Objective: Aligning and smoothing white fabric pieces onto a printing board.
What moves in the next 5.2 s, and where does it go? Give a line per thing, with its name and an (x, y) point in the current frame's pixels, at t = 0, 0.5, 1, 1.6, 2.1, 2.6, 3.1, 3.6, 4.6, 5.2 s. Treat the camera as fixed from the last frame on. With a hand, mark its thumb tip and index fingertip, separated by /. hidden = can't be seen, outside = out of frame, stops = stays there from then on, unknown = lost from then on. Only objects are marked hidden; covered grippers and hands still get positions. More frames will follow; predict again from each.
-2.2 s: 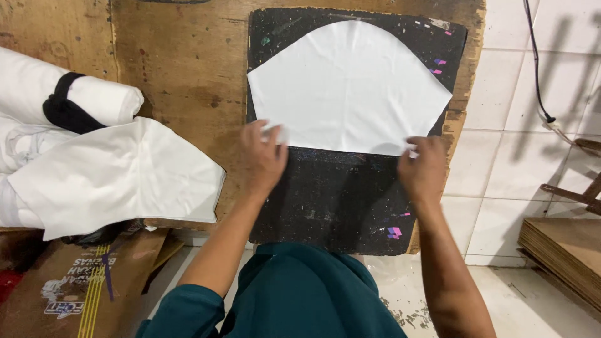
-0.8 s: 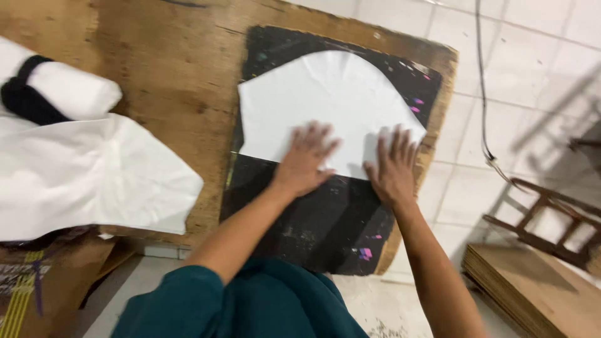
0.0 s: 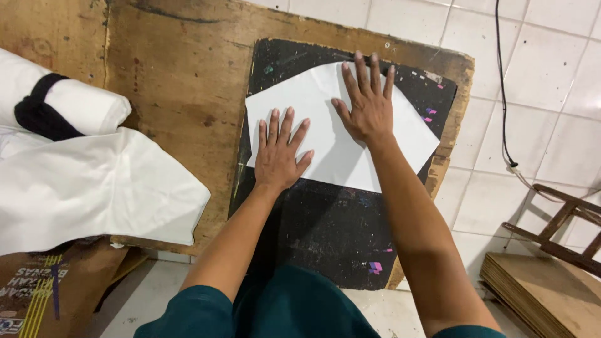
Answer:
black scuffed printing board: hidden hidden hidden hidden hidden (420, 208) (510, 249) outside (330, 199) (327, 199)
left hand: (312, 152)/(307, 119) (293, 180)/(295, 150) (237, 259)/(228, 229) (334, 269)/(336, 233) (336, 255)/(331, 217) (342, 258)/(337, 221) (346, 271)/(344, 230) outside/(369, 320) (231, 246)/(233, 241) (240, 250)/(222, 233)
right hand: (330, 100)/(344, 63) (300, 221)/(305, 190) (406, 271)/(413, 273) (407, 257)/(404, 252) (400, 231)/(392, 225) (413, 235)/(413, 231) (512, 294)/(498, 300) outside (414, 268)/(418, 267) (396, 279)/(404, 273)

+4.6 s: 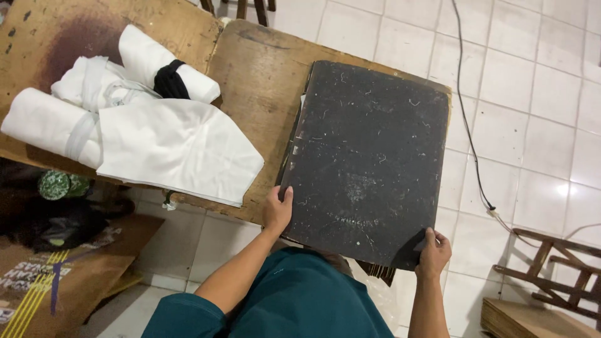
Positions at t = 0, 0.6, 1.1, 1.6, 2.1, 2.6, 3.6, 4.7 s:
left hand: (290, 189)/(287, 193) (294, 198)/(279, 186) (290, 198)/(275, 185) (290, 198)/(274, 185) (293, 182)/(275, 172) (310, 174)/(285, 167) (228, 194)/(223, 193) (215, 170)/(217, 171)
right hand: (430, 230)/(433, 233) (418, 232)/(422, 232) (409, 235)/(413, 232) (405, 235)/(400, 238) (407, 213)/(414, 214) (406, 207)/(413, 209) (390, 301)/(388, 304) (339, 288)/(345, 291)

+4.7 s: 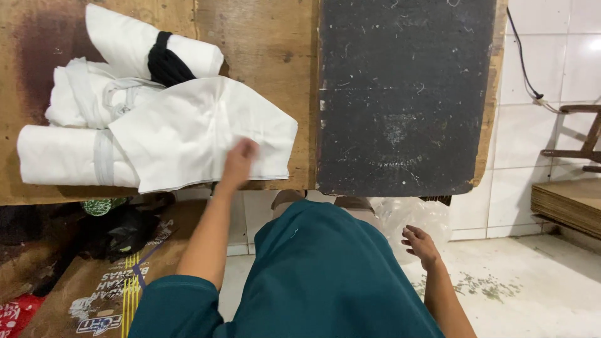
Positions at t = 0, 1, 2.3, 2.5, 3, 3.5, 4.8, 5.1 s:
white fabric sleeve piece: (205, 134) (459, 253) outside outside (407, 27) (400, 35) (404, 31) (404, 30)
left hand: (245, 147)/(247, 147) (453, 254)/(437, 228) outside (355, 19)/(355, 15) (335, 36)/(307, 24) (319, 25)/(311, 30) (338, 74)/(336, 73) (336, 74)/(334, 73)
right hand: (404, 226)/(408, 225) (494, 255)/(486, 247) outside (531, 19)/(531, 21) (481, 31)/(502, 12) (483, 30)/(487, 26) (469, 82)/(470, 78) (469, 83)/(470, 80)

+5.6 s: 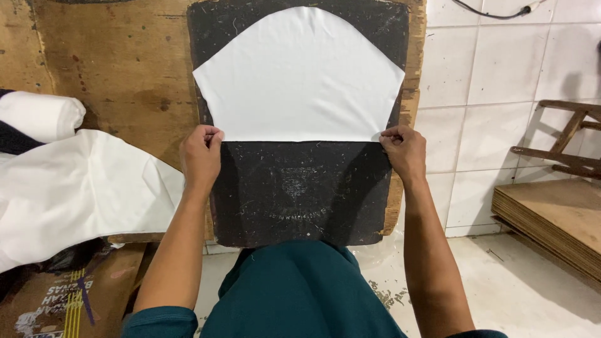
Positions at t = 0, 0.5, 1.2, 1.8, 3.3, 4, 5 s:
white fabric sleeve piece: (300, 81) (307, 83) (307, 81) (304, 82) (281, 78) stops
left hand: (220, 134)/(218, 134) (222, 135)/(220, 135) (274, 144)/(269, 129) (262, 133)/(243, 103) (245, 207)/(216, 177) (292, 230)/(264, 202) (298, 234)/(269, 204)
right hand: (382, 140)/(383, 134) (384, 141)/(386, 135) (347, 130)/(349, 113) (293, 160)/(292, 124) (371, 165)/(383, 140) (401, 174)/(388, 176) (453, 187)/(445, 190)

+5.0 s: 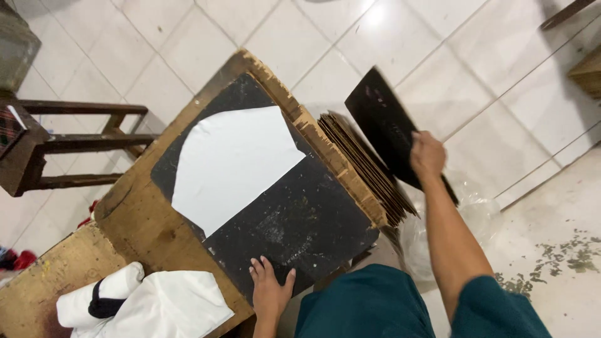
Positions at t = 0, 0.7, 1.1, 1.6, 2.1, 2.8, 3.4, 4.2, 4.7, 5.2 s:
black printing board with pink marks and lettering: (394, 131) (358, 200) (302, 198) (267, 203) (279, 201) (275, 210) (270, 219) (266, 223) (270, 226) (266, 220)
left hand: (293, 268)/(262, 257) (253, 303)/(265, 286) (239, 311)/(250, 306) (231, 302)/(232, 292) (245, 312)/(236, 305) (246, 310)/(231, 305) (233, 317)/(225, 311) (233, 312)/(226, 308) outside outside
right hand: (417, 134)/(418, 142) outside (419, 235)/(423, 243) (351, 206)/(358, 219) (370, 198)/(377, 192) (355, 228)/(361, 212) (335, 234)/(352, 217) (323, 243)/(336, 224) (335, 244)/(342, 215) (316, 243)/(312, 219)

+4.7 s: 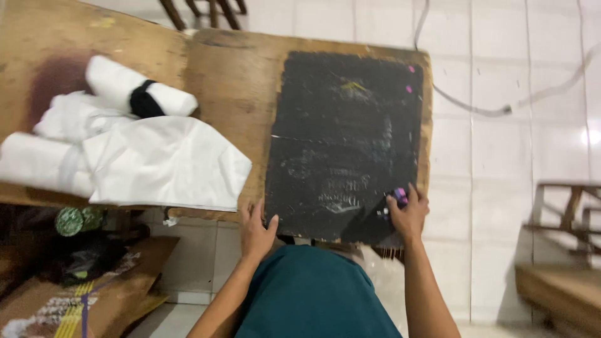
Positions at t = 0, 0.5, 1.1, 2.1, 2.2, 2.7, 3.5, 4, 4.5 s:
white fabric sleeve piece: (167, 164) (167, 164) (144, 161) (257, 243) (281, 237) (290, 213) (378, 48) (365, 61) (363, 67)
left hand: (275, 215)/(262, 198) (252, 215)/(245, 212) (216, 172)/(214, 177) (72, 199)/(91, 166) (146, 196)/(153, 184) (214, 182)/(203, 174) (286, 62)/(289, 43) (287, 98)/(281, 78) (282, 83)/(278, 83)
right hand: (389, 197)/(409, 183) (374, 186)/(385, 169) (339, 217)/(349, 208) (341, 188)/(306, 186) (378, 201)/(339, 201) (367, 204)/(369, 201) (440, 93)/(442, 88) (410, 108)/(415, 104) (420, 95)/(424, 96)

